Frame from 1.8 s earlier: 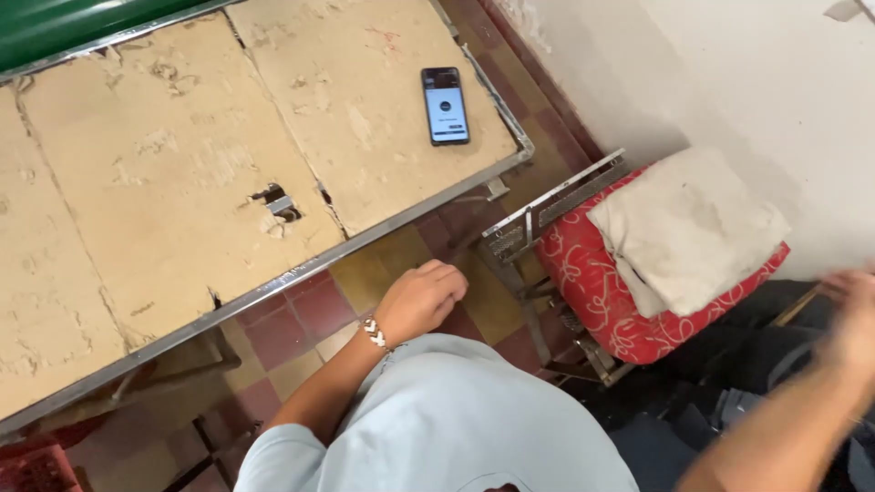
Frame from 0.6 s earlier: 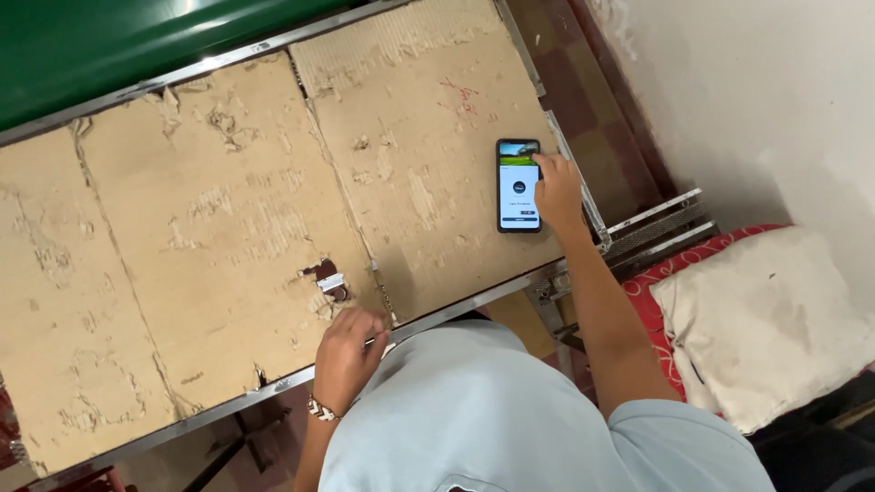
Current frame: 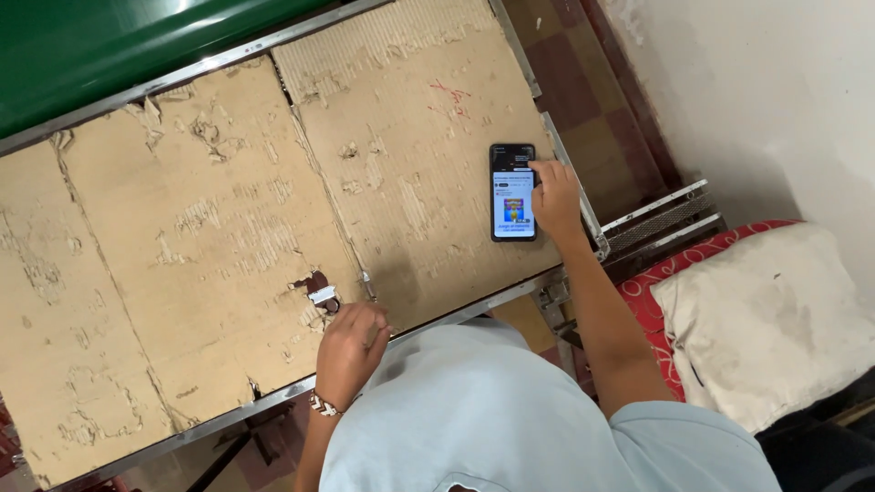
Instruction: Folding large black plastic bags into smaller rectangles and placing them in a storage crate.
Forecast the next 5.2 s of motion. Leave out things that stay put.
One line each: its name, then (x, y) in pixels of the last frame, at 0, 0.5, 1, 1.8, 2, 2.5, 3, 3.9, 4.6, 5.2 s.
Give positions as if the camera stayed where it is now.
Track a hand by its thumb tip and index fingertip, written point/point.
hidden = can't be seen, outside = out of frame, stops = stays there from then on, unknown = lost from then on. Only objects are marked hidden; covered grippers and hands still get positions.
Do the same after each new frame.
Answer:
left hand: (390, 328)/(382, 331) (397, 323)/(389, 326) (354, 282)/(344, 288) stops
right hand: (548, 184)/(530, 166) (546, 187)/(539, 163) (545, 197)/(539, 174) (548, 218)/(528, 210) (547, 213)/(527, 206) (546, 201)/(526, 193) (529, 177)/(509, 166) (527, 166)/(513, 160) (540, 170)/(522, 162) (539, 184)/(522, 177)

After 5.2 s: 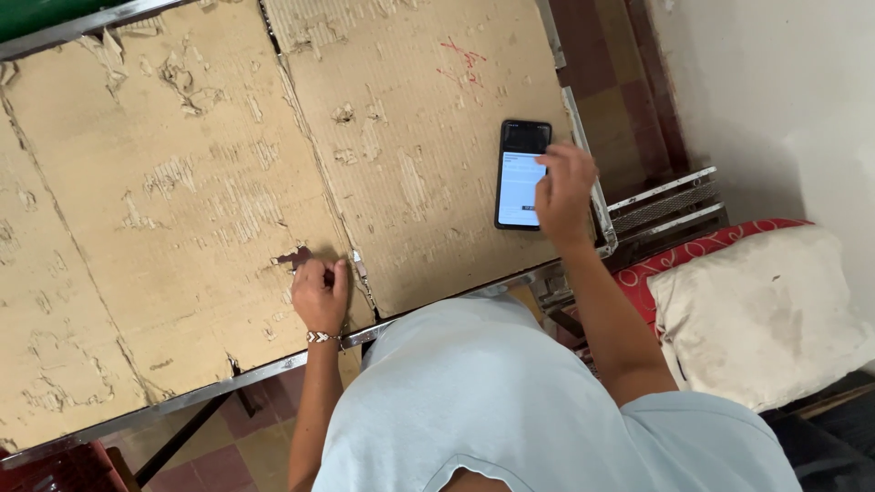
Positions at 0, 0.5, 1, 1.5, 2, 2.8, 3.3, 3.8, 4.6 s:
left hand: (341, 260)/(333, 273) (341, 259)/(332, 272) (342, 260)/(333, 275) (233, 295)/(233, 305) (127, 319)/(126, 329) (139, 325)/(135, 337) stops
right hand: (553, 175)/(535, 166) (399, 243)/(380, 225) (384, 247)/(377, 217) (295, 283)/(293, 245) (260, 281)/(260, 245) (257, 281)/(266, 244) (249, 284)/(253, 254) (251, 284)/(255, 248) (252, 283)/(256, 247)

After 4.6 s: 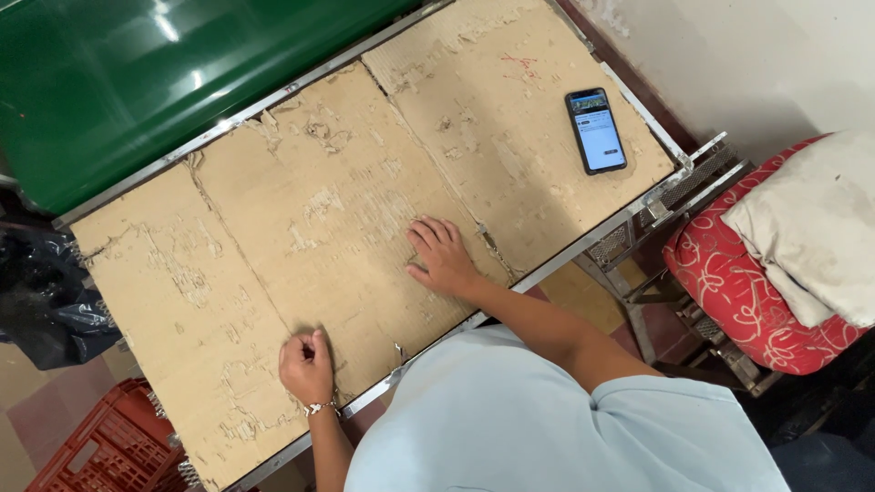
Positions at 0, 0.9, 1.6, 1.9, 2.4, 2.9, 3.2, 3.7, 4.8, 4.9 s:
left hand: (316, 330)/(316, 348) (316, 331)/(316, 349) (311, 335)/(309, 339) (305, 334)/(308, 340) (321, 306)/(319, 308) (336, 294)/(330, 296) (339, 286)/(332, 287) (294, 286)/(296, 286) (307, 282)/(304, 289) (307, 282)/(304, 289)
right hand: (408, 266)/(407, 233) (407, 266)/(407, 233) (408, 267)/(408, 234) (408, 266)/(407, 233) (407, 269)/(407, 237) (379, 276)/(370, 247) (377, 248)/(371, 219) (379, 219)/(379, 184) stops

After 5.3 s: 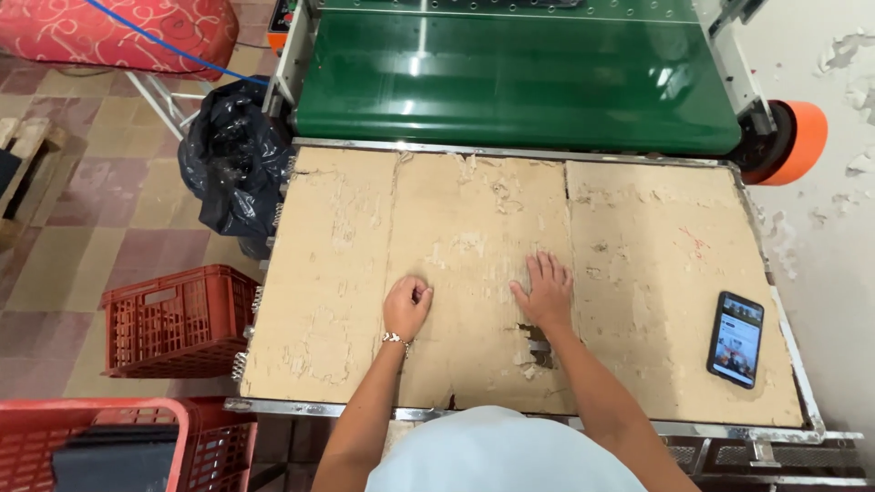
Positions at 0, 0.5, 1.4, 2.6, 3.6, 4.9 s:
stack of black plastic bags: hidden hidden hidden hidden (477, 82) (491, 316)
left hand: (429, 289)/(423, 294) (430, 290)/(424, 294) (430, 290)/(424, 294) (454, 234)/(447, 236) (435, 130)/(445, 142) (258, 382)/(227, 390)
right hand: (511, 283)/(528, 257) (512, 283)/(528, 257) (512, 282)/(529, 256) (520, 281)/(538, 257) (515, 284)/(530, 262) outside

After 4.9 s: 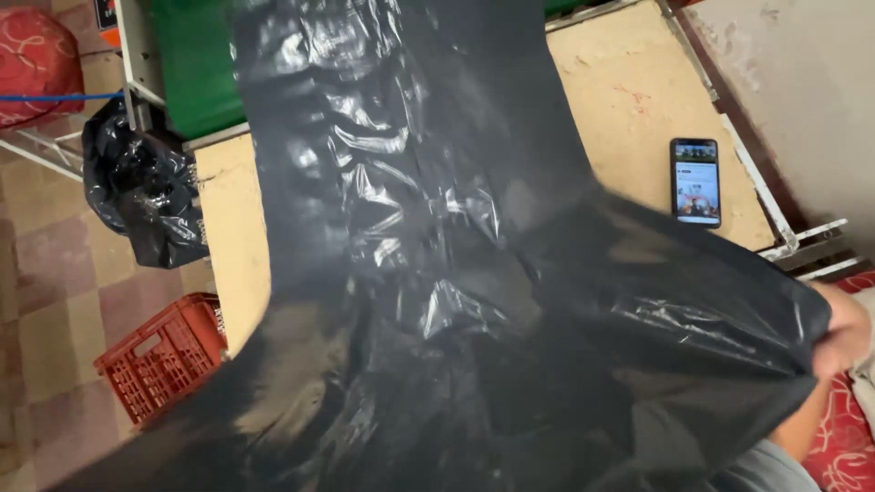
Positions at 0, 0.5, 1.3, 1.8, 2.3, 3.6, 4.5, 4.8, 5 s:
stack of black plastic bags: (424, 260) (408, 142) (414, 148) (424, 195) (438, 190) (433, 200) (443, 225) (444, 235) (449, 236)
left hand: (247, 394)/(221, 412) (266, 119)/(217, 91) (284, 299)/(283, 311) (290, 352)/(282, 356) (410, 307)/(384, 270) (416, 142)/(407, 126) (227, 188)/(272, 185) (332, 150)/(320, 138) (370, 153)/(365, 142)
right hand: (824, 369)/(788, 357) (566, 101)/(579, 96) (603, 203)/(619, 211) (631, 256)/(646, 249) (499, 272)/(504, 228) (518, 43)/(541, 29) (568, 126)/(557, 124) (518, 98)/(506, 88) (501, 112)/(501, 101)

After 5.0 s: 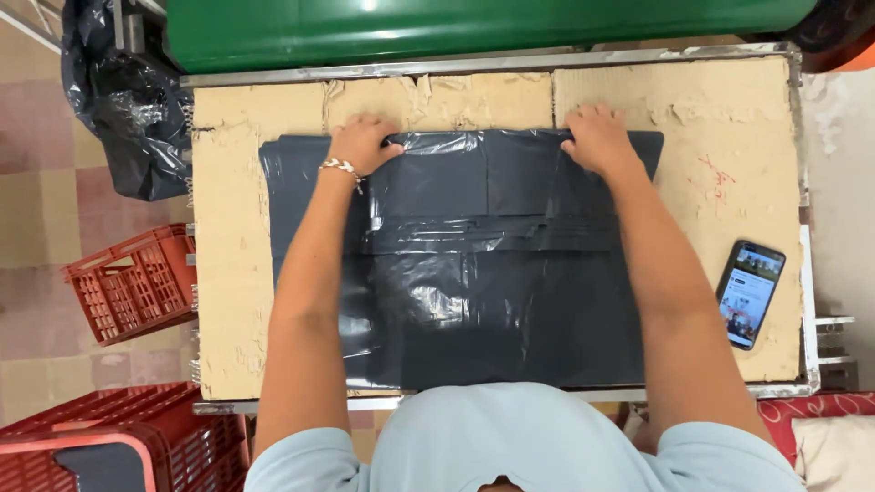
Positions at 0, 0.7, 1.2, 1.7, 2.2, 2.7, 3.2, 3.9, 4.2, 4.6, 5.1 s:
stack of black plastic bags: (462, 257) (462, 258) (457, 270) (460, 276) (460, 271) (465, 268) (468, 270) (515, 301) (556, 278) (558, 300) (562, 307)
left hand: (401, 149)/(397, 133) (318, 153)/(315, 142) (286, 223)/(277, 220) (331, 339)/(338, 327) (416, 317)/(392, 272) (464, 270)/(457, 223) (373, 349)/(364, 297) (449, 246)/(457, 286) (453, 266)/(445, 274) (473, 339)/(459, 344) (521, 351)/(510, 308)
right hand: (563, 142)/(566, 126) (605, 138)/(609, 137) (659, 202)/(665, 211) (611, 309)/(602, 307) (462, 310)/(484, 258) (457, 250)/(468, 208) (472, 302)/(498, 252) (501, 345)/(498, 341) (548, 345)/(537, 335) (580, 375)/(593, 363) (527, 409)/(541, 357)

